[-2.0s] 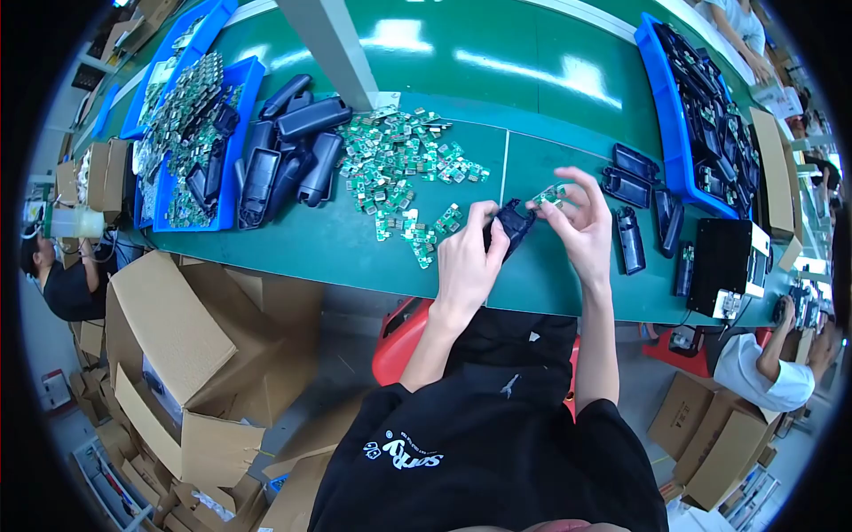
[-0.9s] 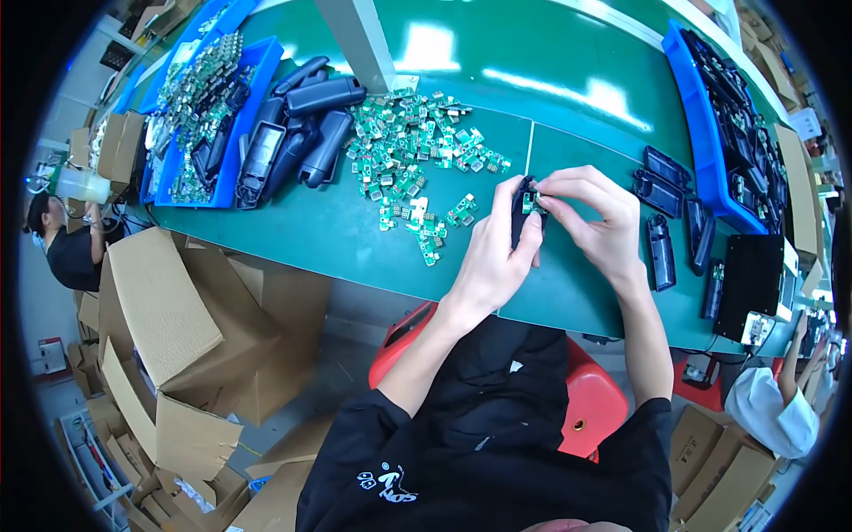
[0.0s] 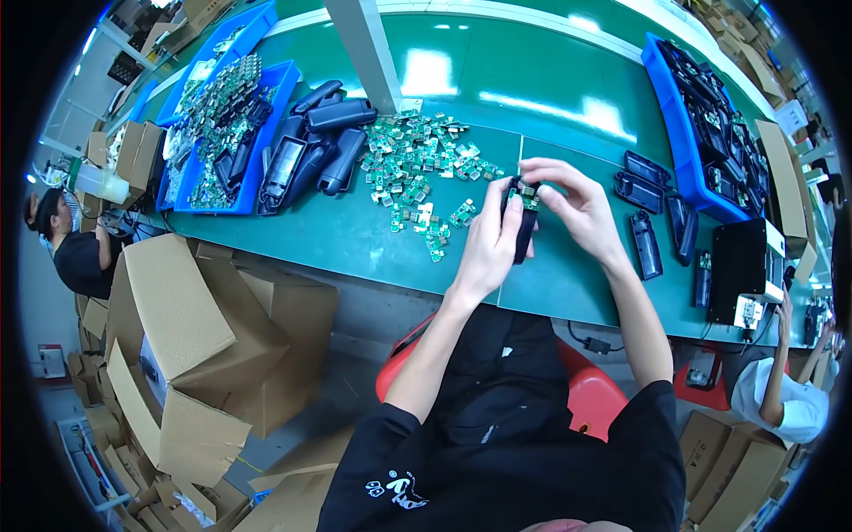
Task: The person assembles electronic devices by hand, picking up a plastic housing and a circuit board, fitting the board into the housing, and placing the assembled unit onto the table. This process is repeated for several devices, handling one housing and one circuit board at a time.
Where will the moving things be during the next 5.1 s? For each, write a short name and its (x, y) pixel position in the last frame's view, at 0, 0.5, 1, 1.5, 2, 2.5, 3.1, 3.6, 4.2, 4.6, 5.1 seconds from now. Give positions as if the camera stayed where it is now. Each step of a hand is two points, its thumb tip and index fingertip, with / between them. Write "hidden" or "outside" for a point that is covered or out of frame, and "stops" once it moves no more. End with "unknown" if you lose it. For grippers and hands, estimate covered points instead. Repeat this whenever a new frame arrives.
dark plastic housing: (522, 221) (518, 224) (517, 221) (519, 224) (517, 228) (512, 228) (531, 151) (508, 151) (508, 151) (508, 151) (514, 146)
dark plastic housing: (647, 169) (647, 169) (647, 169) (647, 169) (647, 169) (647, 169) (647, 169) (647, 169) (548, 255) (456, 225) (459, 235)
small green circuit board: (524, 196) (519, 199) (518, 193) (521, 195) (519, 200) (514, 199) (534, 122) (510, 127) stops
left hand: (519, 198)/(521, 185) (507, 195)/(519, 187) (508, 192)/(517, 187) (506, 192)/(515, 186) (508, 197)/(518, 187) (497, 189)/(517, 189) (503, 191)/(500, 173) (510, 203)/(511, 190) (524, 210)/(552, 215) (458, 217)/(475, 204) (470, 235)/(474, 224)
right hand: (538, 195)/(532, 178) (535, 199)/(519, 174) (529, 212)/(524, 182) (531, 209)/(522, 177) (529, 212)/(520, 178) (524, 215)/(509, 181) (536, 133)/(532, 107) (617, 134)/(607, 107) (569, 246)/(540, 234) (538, 122)/(532, 99) (512, 124)/(510, 110)

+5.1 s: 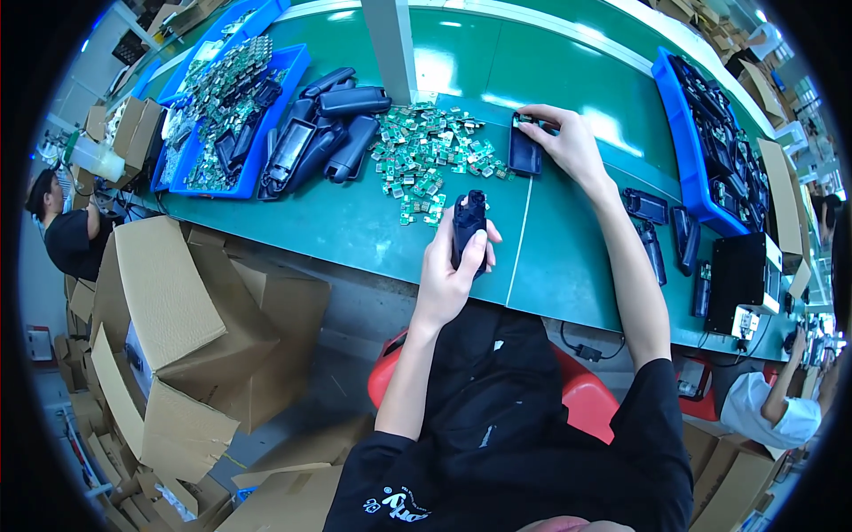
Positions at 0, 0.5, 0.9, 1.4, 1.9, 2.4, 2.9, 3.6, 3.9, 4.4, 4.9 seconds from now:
dark plastic housing: (469, 231) (466, 232) (466, 230) (439, 236) (508, 230) (507, 236) (501, 232) (502, 231) (505, 231) (507, 235) hidden
left hand: (480, 231)/(484, 220) (475, 227)/(481, 216) (476, 225)/(482, 212) (436, 223)/(442, 196) (499, 209)/(514, 195) (485, 207)/(516, 200) (483, 206)/(511, 207) (484, 202)/(511, 208) (488, 202)/(512, 208) (488, 204)/(515, 214) unknown
right hand: (523, 125)/(522, 111) (530, 125)/(527, 105) (532, 130)/(529, 109) (490, 216)/(476, 200) (523, 202)/(522, 188) unknown

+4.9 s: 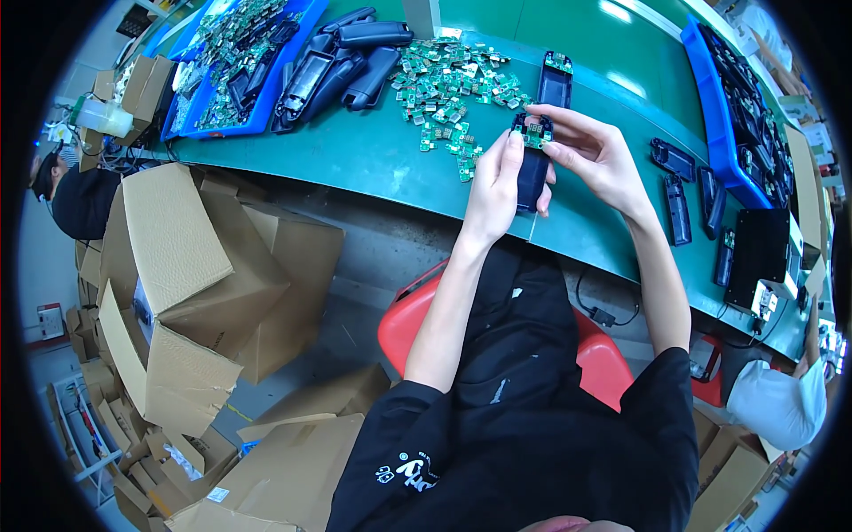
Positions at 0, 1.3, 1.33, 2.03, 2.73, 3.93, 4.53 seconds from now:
dark plastic housing: hidden (596, 104) (604, 95) (592, 87) stops
dark plastic housing: (672, 160) (672, 160) (672, 160) (675, 157) (443, 199) (525, 176) (530, 178)
small green circuit board: (534, 134) (604, 78) (611, 71) (597, 72) stops
right hand: (546, 148)/(533, 111) (601, 97)/(598, 64) (605, 90)/(602, 60) (661, 145)/(656, 129) (471, 123)/(467, 110) (537, 150)/(540, 137) (541, 152)/(539, 135)

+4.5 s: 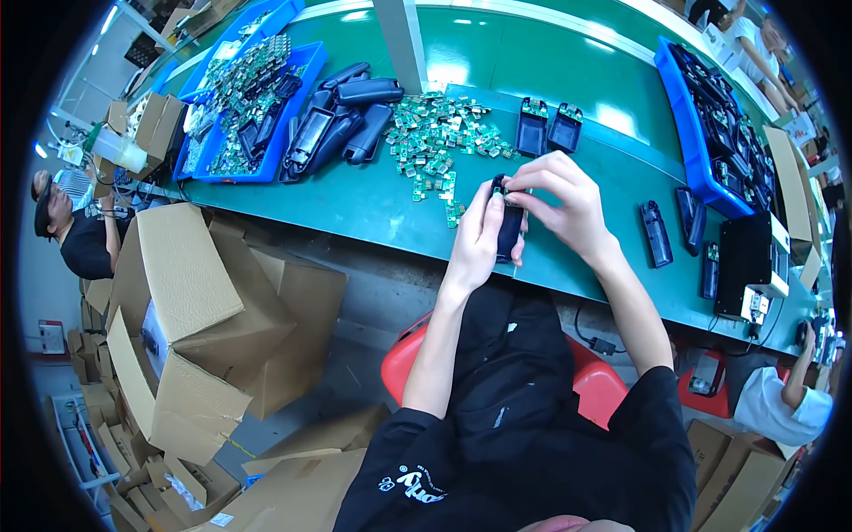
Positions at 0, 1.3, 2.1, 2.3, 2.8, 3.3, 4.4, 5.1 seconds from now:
dark plastic housing: (507, 219) (497, 217) (506, 213) (548, 173) (594, 142) stops
dark plastic housing: (655, 234) (655, 234) (655, 234) (655, 234) (655, 234) (655, 234) (441, 229) (497, 206)
small green circuit board: (506, 192) (498, 191) (509, 187) (556, 143) (595, 120) stops
left hand: (494, 192)/(516, 185) (480, 189)/(507, 185) (487, 187)/(517, 188) (489, 185)/(514, 177) (514, 194)/(529, 189) (515, 200)/(529, 194) (414, 222)/(447, 194) (494, 189)/(502, 181)
right hand: (518, 194)/(515, 180) (515, 201)/(501, 165) (514, 201)/(503, 162) (557, 165)/(556, 127) (597, 132)/(590, 106) (628, 144)/(632, 107) (465, 210)/(462, 195) (543, 178)/(543, 164)

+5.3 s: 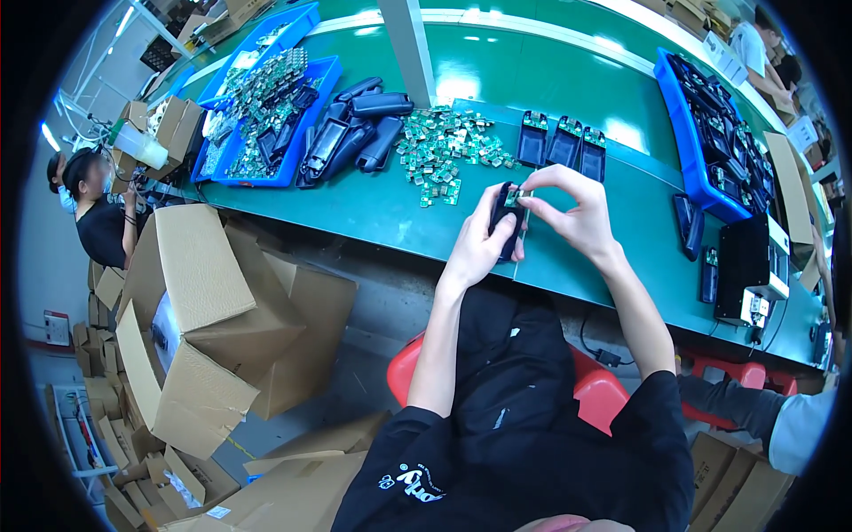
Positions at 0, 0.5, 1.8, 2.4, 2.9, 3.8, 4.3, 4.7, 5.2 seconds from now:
small green circuit board: (514, 198) (510, 200) (506, 201) (504, 199) (503, 200) (512, 201) (502, 201) stops
left hand: (512, 210)/(515, 192) (518, 211)/(522, 200) (491, 198)/(518, 205) (485, 195)/(515, 210) (485, 196)/(515, 212) (488, 198)/(512, 220) (467, 199)/(487, 207) (481, 205)/(487, 204) (462, 193)/(489, 205)
right hand: (527, 202)/(528, 187) (525, 206)/(526, 194) (519, 213)/(508, 183) (515, 211)/(504, 180) (514, 215)/(502, 185) (515, 219)/(501, 192) (502, 218)/(494, 190) stops

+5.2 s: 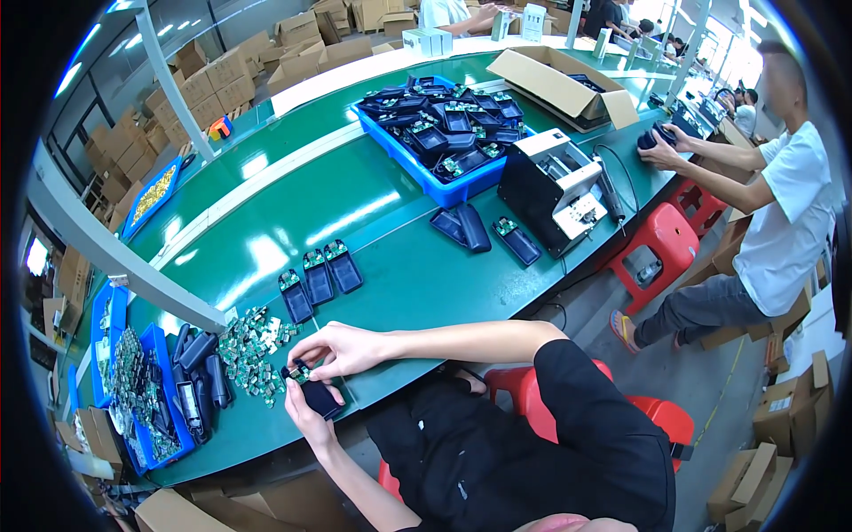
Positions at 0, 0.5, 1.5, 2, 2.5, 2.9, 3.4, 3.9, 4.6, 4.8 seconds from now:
dark plastic housing: (314, 391) (314, 392) (314, 388) (312, 389) (312, 389) (309, 386) (359, 251) (362, 262) stops
dark plastic housing: (471, 227) (471, 227) (471, 227) (471, 227) (471, 227) (471, 227) (472, 224) (472, 220) (442, 249) (351, 354)
small green circuit board: (297, 372) (298, 373) (298, 374) (297, 374) (298, 374) (295, 371) (349, 232) (351, 248) stops
left hand: (282, 379)/(309, 368) (285, 380)/(305, 366) (290, 376)/(329, 369) (291, 373)/(324, 367) (291, 373)/(326, 368) (286, 373)/(331, 365) (297, 368)/(320, 346) (310, 367)/(330, 352) (325, 366)/(336, 352) (332, 363)/(341, 350)
right hand: (317, 380)/(293, 364) (313, 380)/(291, 363) (317, 370)/(300, 361) (318, 370)/(297, 365) (321, 369)/(302, 364) (317, 368)/(288, 347) (366, 229)/(352, 209) (464, 222)/(461, 200) (458, 243)/(437, 220) (361, 346)/(341, 327)

